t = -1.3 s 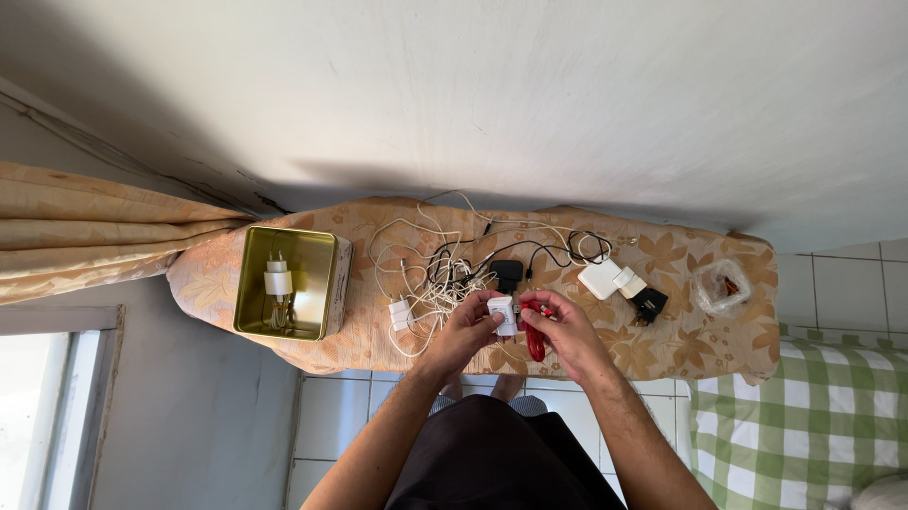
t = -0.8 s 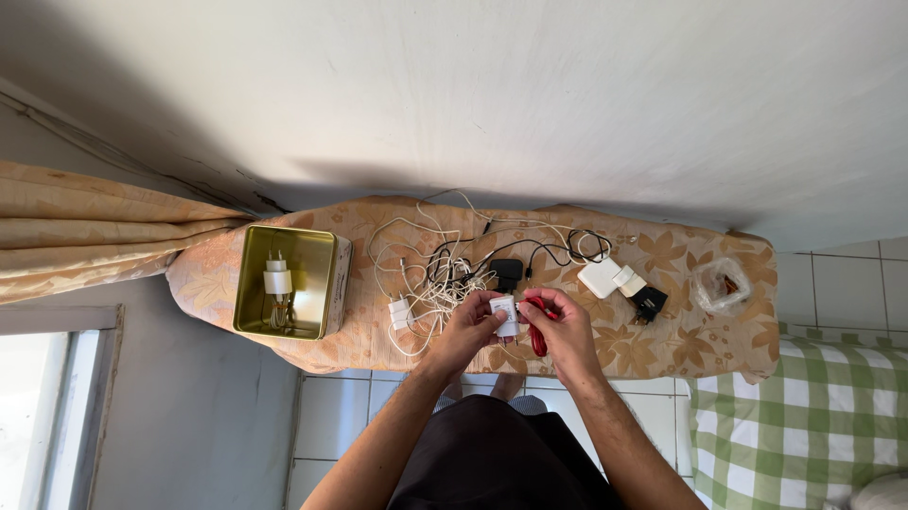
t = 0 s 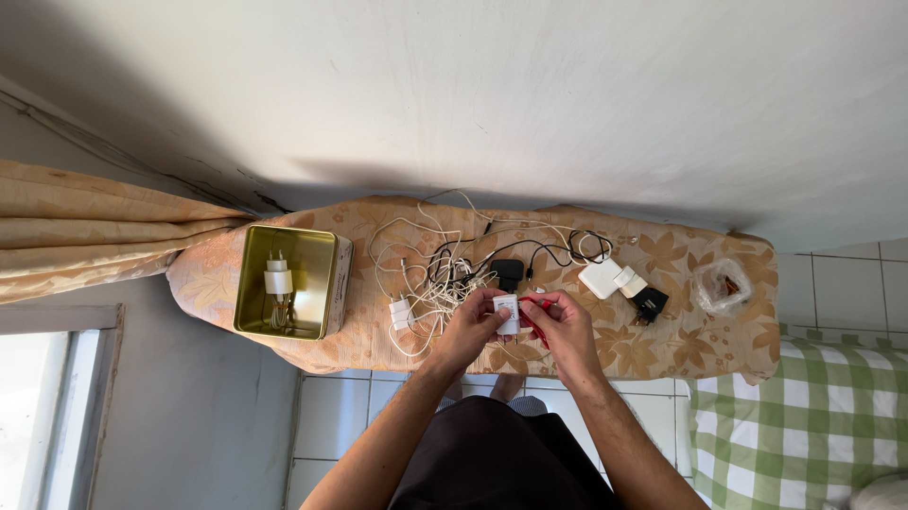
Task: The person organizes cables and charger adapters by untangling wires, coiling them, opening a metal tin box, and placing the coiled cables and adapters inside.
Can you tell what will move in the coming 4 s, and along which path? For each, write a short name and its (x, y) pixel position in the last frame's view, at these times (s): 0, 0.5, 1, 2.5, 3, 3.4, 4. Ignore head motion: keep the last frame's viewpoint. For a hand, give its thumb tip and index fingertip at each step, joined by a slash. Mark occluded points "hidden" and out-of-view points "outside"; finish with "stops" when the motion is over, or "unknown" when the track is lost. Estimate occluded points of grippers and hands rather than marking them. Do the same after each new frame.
white charger adapter: (506, 315) (512, 312) (512, 314) (501, 296) (501, 296) (500, 291) (486, 285)
coiled red cable: (535, 320) (539, 323) (540, 333) (533, 312) (529, 308) (519, 305) (517, 307)
left hand: (504, 309)/(507, 299) (496, 315)/(510, 283) (503, 323)/(520, 295) (496, 292)/(509, 300) (501, 294)/(504, 304) (499, 287)/(504, 301) (483, 279)/(493, 292)
right hand: (531, 306)/(528, 300) (536, 303)/(533, 301) (536, 306)/(533, 307) (532, 298)/(531, 292) (525, 301)/(526, 295) (529, 305)/(527, 287) (525, 302)/(524, 274)

